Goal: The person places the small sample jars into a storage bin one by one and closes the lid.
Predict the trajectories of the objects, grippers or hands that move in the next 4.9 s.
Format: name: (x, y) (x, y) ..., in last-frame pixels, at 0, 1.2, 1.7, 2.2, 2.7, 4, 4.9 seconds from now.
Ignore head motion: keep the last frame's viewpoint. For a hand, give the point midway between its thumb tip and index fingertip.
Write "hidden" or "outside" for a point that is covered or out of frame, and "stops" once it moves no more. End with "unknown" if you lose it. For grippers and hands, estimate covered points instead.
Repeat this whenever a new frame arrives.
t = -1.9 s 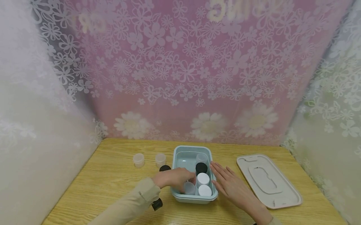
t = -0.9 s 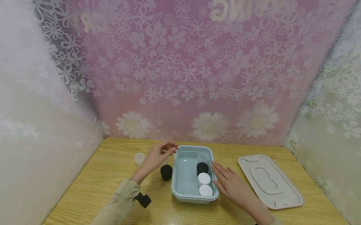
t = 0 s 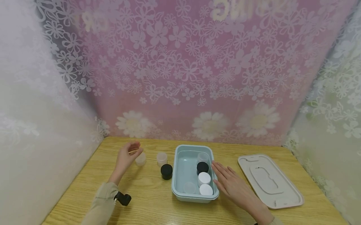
small translucent jar: (140, 159) (145, 152) (160, 149) (179, 152) (190, 163) (189, 176) (189, 176)
left hand: (145, 146) (151, 150) (166, 147) (185, 152) (196, 163) (193, 159) (166, 150)

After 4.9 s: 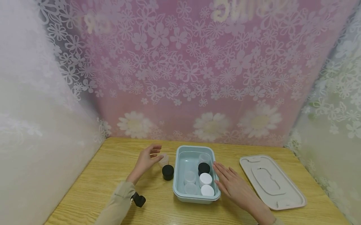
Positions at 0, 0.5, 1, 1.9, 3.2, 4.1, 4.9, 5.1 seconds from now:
small translucent jar: (164, 160) (164, 159) (163, 156) (171, 147) (189, 160) (190, 165) stops
left hand: (167, 151) (168, 157) (168, 154) (177, 146) (195, 160) (195, 166) (188, 146) (181, 144)

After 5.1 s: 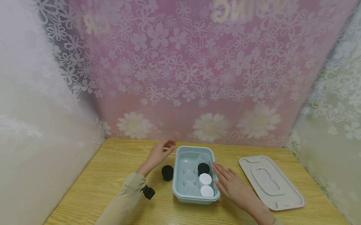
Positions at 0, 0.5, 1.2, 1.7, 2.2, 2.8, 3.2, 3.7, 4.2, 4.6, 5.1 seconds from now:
small black jar: (168, 173) (168, 173) (167, 172) (163, 164) (165, 153) (177, 146) (183, 147) (187, 150) (188, 153) (188, 155) (188, 156)
left hand: (180, 145) (173, 157) (173, 171) (170, 163) (172, 152) (184, 145) (189, 147) (193, 151) (194, 153) stops

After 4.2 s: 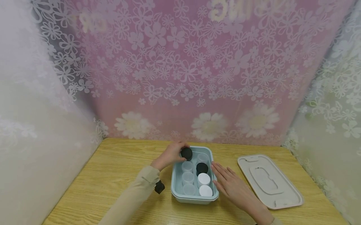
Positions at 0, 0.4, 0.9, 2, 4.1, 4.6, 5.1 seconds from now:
white plastic bin lid: (269, 181) (269, 181) (269, 181) (269, 181) (269, 182) (273, 178) (265, 167)
left hand: (192, 153) (192, 154) (191, 155) (192, 152) (256, 189) (259, 182) (251, 171)

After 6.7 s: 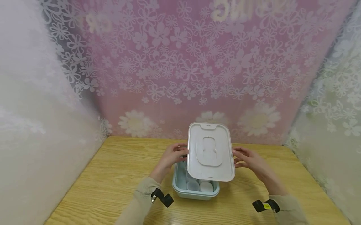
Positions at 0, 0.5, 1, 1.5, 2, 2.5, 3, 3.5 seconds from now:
white plastic bin lid: (210, 152) (205, 142) (204, 137) (200, 147) (201, 156) (197, 154) (195, 158) hidden
left hand: (192, 147) (186, 141) (183, 138) (183, 145) (183, 147) (178, 143) (177, 148) unknown
right hand: (236, 150) (229, 145) (228, 143) (229, 148) (229, 154) (227, 146) (221, 154) unknown

